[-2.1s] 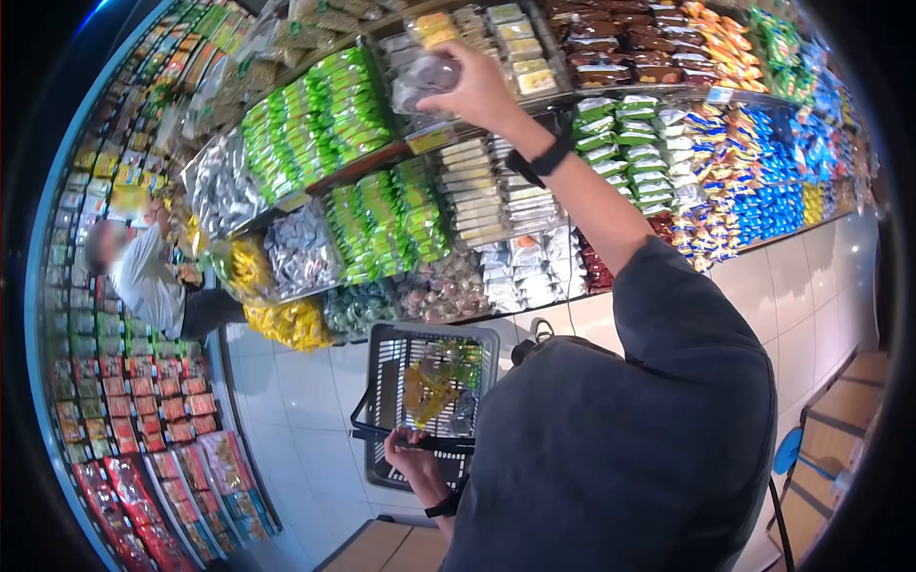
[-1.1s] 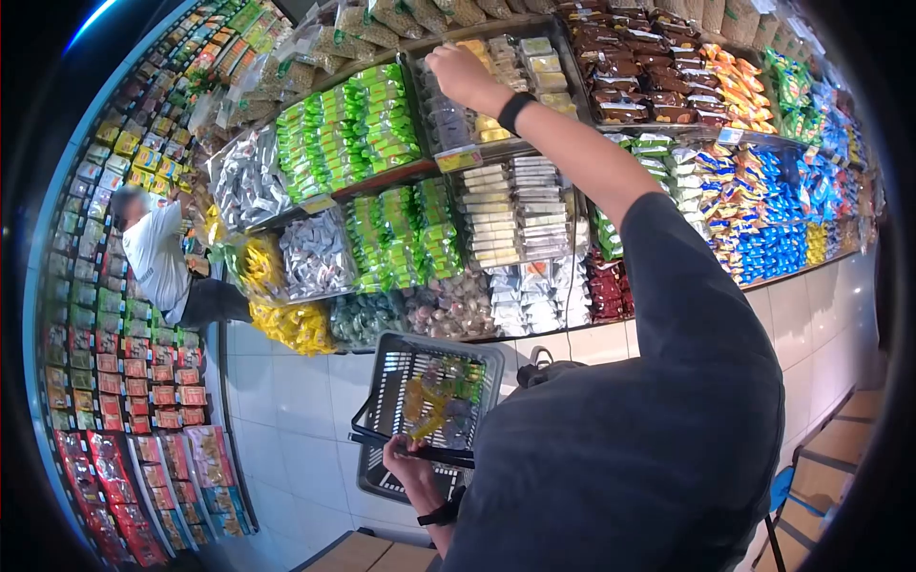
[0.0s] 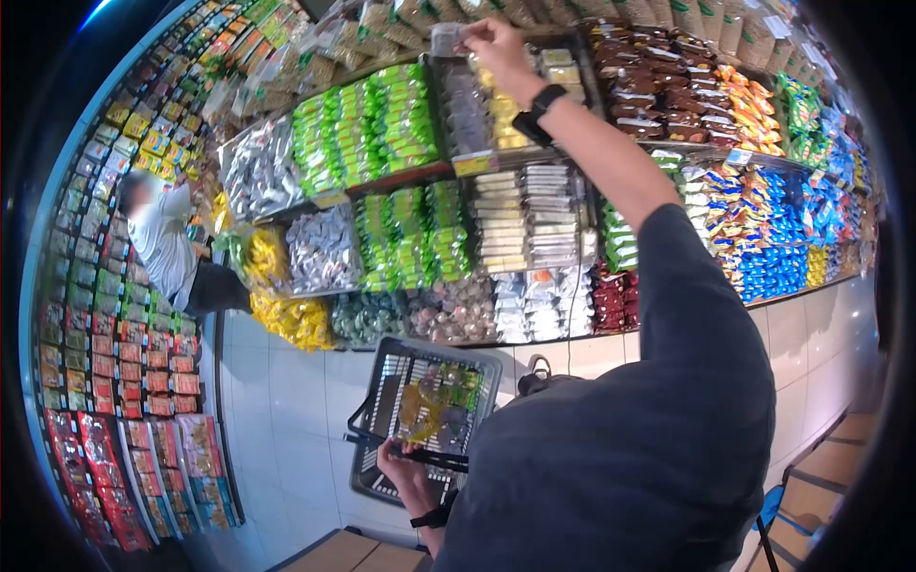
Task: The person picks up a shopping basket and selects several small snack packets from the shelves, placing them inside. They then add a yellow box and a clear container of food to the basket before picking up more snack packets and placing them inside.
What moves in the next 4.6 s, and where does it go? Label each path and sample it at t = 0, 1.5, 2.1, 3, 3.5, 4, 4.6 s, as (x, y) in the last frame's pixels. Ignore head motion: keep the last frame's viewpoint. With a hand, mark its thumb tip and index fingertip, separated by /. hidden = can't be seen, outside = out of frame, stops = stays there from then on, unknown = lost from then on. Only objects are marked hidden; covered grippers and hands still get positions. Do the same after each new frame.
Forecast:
gray shopping basket: (422, 420) (397, 420) (390, 413) (414, 400) (418, 403) (417, 412) (405, 414)
clear cream pastry packet: hidden hidden hidden (500, 194) (500, 194) (498, 196) (464, 295)
left hand: (388, 439)/(393, 441) (322, 441)/(357, 431) (293, 442)/(334, 420) (341, 420)/(366, 418) (353, 424)/(373, 422) (354, 431)/(373, 428) (356, 432)/(375, 430)
right hand: (461, 39)/(462, 38) (541, 328)/(542, 325) (570, 341)/(568, 353) (543, 268)/(543, 247) (505, 220)/(493, 191) (502, 217)/(482, 191) (468, 314)/(471, 287)

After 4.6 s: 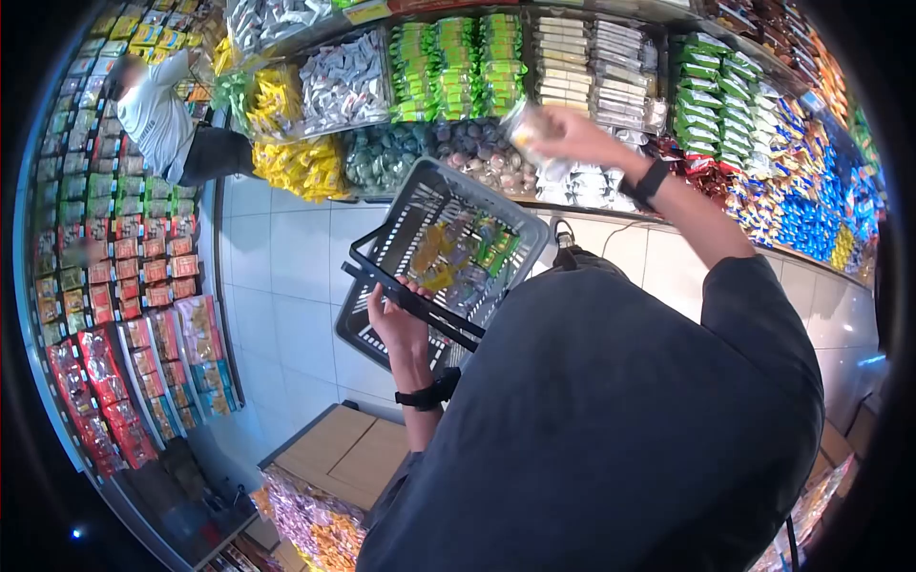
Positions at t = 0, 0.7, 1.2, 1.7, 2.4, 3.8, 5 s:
gray shopping basket: (441, 263) (452, 267) (454, 263) (450, 268) (457, 275) (462, 274) (455, 271)
clear cream pastry packet: (525, 127) (457, 230) (465, 223) (464, 226) (468, 234) (477, 232) (470, 234)
clear pale pastry packet: hidden (620, 74) (620, 74) (620, 74) (620, 74) (621, 89) (533, 177)
left hand: (377, 286)/(401, 283) (380, 280)/(402, 280) (380, 281)/(402, 278) (379, 283)/(401, 281) (383, 290)/(403, 287) (391, 275)/(411, 274) (394, 273)/(413, 273)
right hand: (533, 148)/(534, 121) (593, 125)/(587, 110) (617, 99)/(614, 57) (628, 98)/(620, 63) (626, 127)/(628, 100) (629, 121)/(622, 99) (541, 202)/(543, 175)

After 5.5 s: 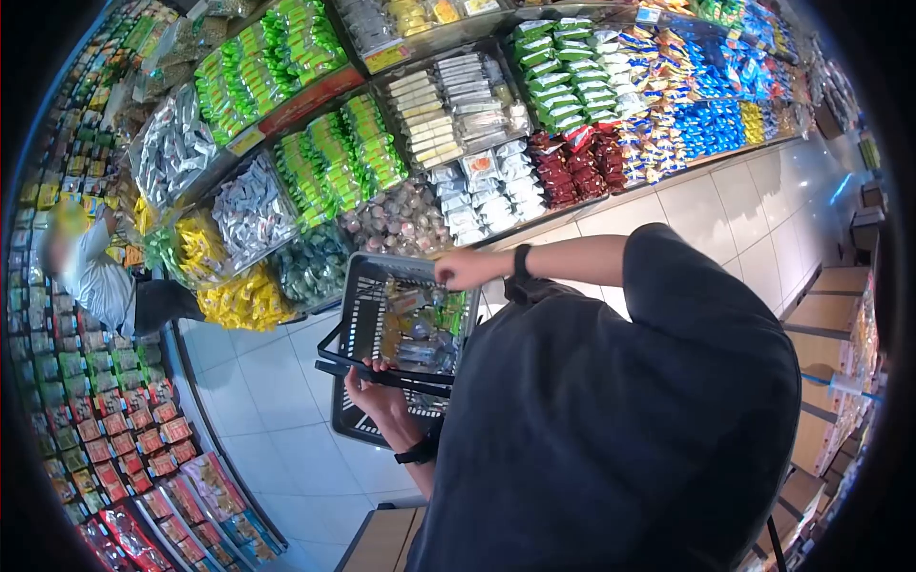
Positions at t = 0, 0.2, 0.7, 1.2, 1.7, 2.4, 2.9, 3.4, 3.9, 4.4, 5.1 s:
gray shopping basket: (404, 346) (403, 345) (410, 333) (409, 331) (415, 328) (412, 330) (413, 327) (410, 330) (403, 342) (402, 357) (401, 368)
white snack packet with orange picture: (479, 166) (479, 166) (484, 161) (426, 303) hidden hidden hidden hidden hidden hidden hidden
white snack packet: hidden hidden hidden (513, 146) (517, 148) (452, 224) hidden hidden hidden hidden hidden
white snack packet: hidden hidden hidden hidden hidden hidden (489, 158) (490, 157) (420, 299) hidden hidden
left hand: (351, 367)/(366, 363) (351, 367)/(366, 363) (354, 366)/(368, 363) (356, 364)/(370, 361) (358, 362)/(372, 359) (353, 362)/(368, 360) (354, 364)/(369, 362) (355, 370)/(368, 369) (349, 373)/(363, 372) (352, 375)/(366, 374) (359, 388)/(370, 387)
right hand: (452, 286)/(443, 280) (498, 225)/(493, 212) (485, 172)/(475, 156) (452, 292)/(425, 260) (513, 158)/(507, 150) (459, 240)/(455, 226) (489, 163)/(487, 158) (493, 172)/(484, 160) (448, 317)/(441, 309) (552, 278)/(557, 275) (567, 320)/(571, 322)

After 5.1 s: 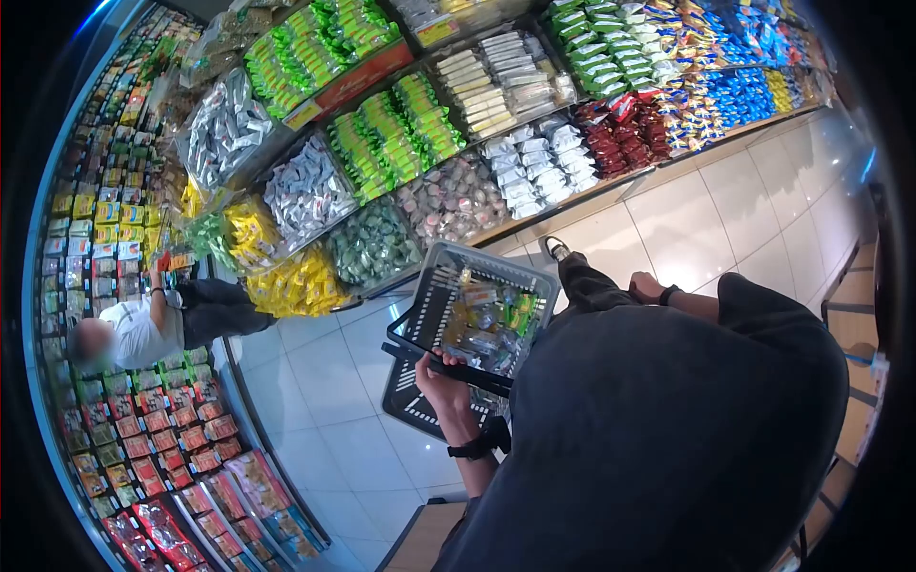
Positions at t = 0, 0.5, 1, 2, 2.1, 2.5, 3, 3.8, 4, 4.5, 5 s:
gray shopping basket: (469, 332) (471, 341) (471, 342) (471, 340) (468, 339) (470, 328) (499, 306) (517, 305) stops
left hand: (425, 354)/(437, 353) (427, 364)/(436, 364) (427, 366)/(434, 365) (417, 365)/(424, 365) (416, 365)/(423, 365) (427, 354)/(435, 358) (480, 332)/(483, 337) (513, 336)/(517, 338) stops
right hand: (627, 288)/(632, 292) (622, 291)/(626, 292) (626, 303)/(626, 299) (639, 286)/(636, 287) (642, 279)/(638, 278) (662, 185)/(658, 184) outside outside outside outside outside

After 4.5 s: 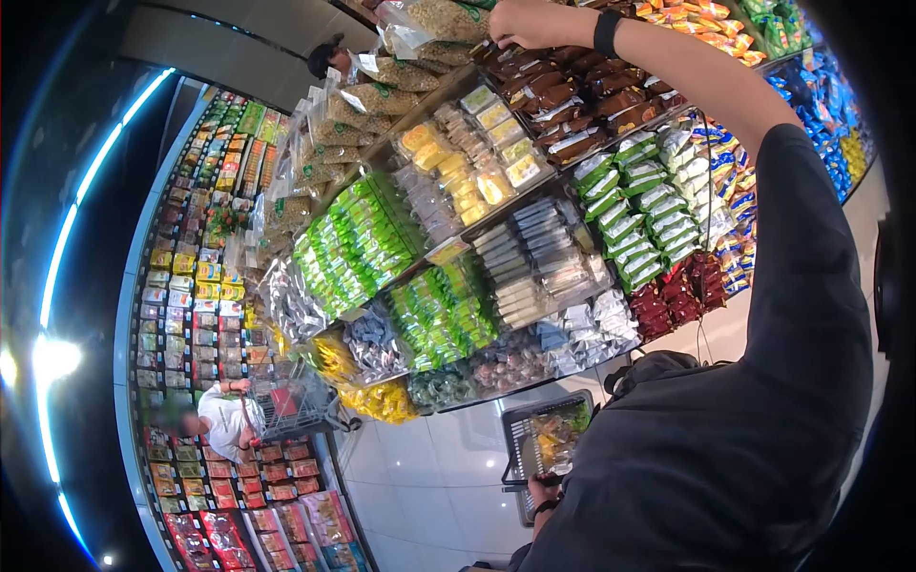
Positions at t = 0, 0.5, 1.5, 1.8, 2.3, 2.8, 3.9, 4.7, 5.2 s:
gray shopping basket: (547, 448) (544, 452) (517, 500) (513, 522) (536, 513) (570, 479) hidden (634, 471) (574, 455)
brown snack packet: (498, 47) (490, 33) (531, 465) (536, 494) (541, 490) (574, 454) hidden (632, 456) (579, 428)
brown snack packet: hidden hidden hidden hidden hidden (535, 72) hidden (657, 431) (582, 409)
left hand: (534, 472)/(536, 476) (532, 476)/(534, 480) (489, 522)/(503, 518) (489, 542)/(503, 535) (501, 536)/(514, 530) (524, 520)/(534, 517) unknown
right hand: (510, 40)/(515, 37) (501, 14)/(490, 17) (532, 446)/(529, 443) (532, 482)/(534, 479) (558, 456)/(549, 449) (551, 66)/(540, 47) unknown

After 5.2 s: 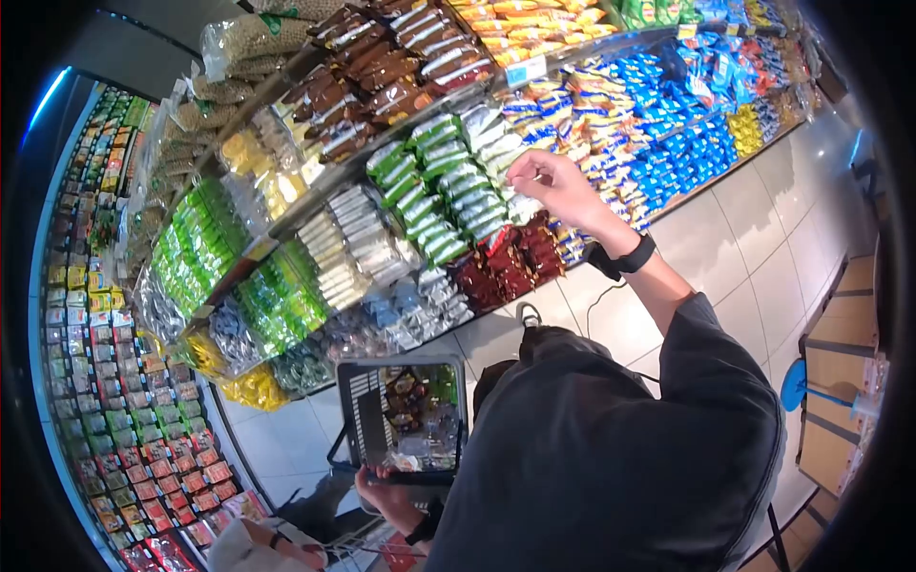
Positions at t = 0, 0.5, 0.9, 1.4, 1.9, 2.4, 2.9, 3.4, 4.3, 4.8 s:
gray shopping basket: (404, 426) (399, 412) (397, 399) (399, 398) (400, 423) (386, 435) (412, 425) (406, 410) (399, 412) (396, 424)
brown snack packet: (405, 400) (410, 399) (407, 392) (407, 391) (400, 420) (383, 431) (401, 411) (400, 402) (393, 408) (389, 418)
brown snack packet: (406, 382) (408, 384) (404, 388) (400, 393) (396, 399) (381, 404) (399, 385) (398, 375) (391, 381) (386, 393)
green and white snack packet: (388, 159) (388, 159) (388, 159) (373, 172) (395, 297) (417, 411) (430, 379) (432, 371) (427, 375) (420, 388)
green and white snack packet: hidden hidden hidden hidden (392, 170) (392, 170) (392, 170) (392, 170) (383, 168) (371, 292)
left hand: (360, 466)/(368, 469) (373, 449)/(377, 455) (391, 444)/(394, 450) (398, 441)/(401, 447) (381, 458)/(387, 464) (363, 476)/(371, 477) (373, 462)/(382, 461) (369, 449)/(376, 449) stops
right hand: (516, 186)/(513, 181) (460, 177)/(458, 165) (392, 157)/(398, 162) (378, 173)/(383, 180) (398, 286)/(404, 285) (406, 409)/(408, 407) (419, 319)/(417, 317) (400, 176)/(391, 167) (395, 169)/(385, 165) (385, 305)/(373, 276)

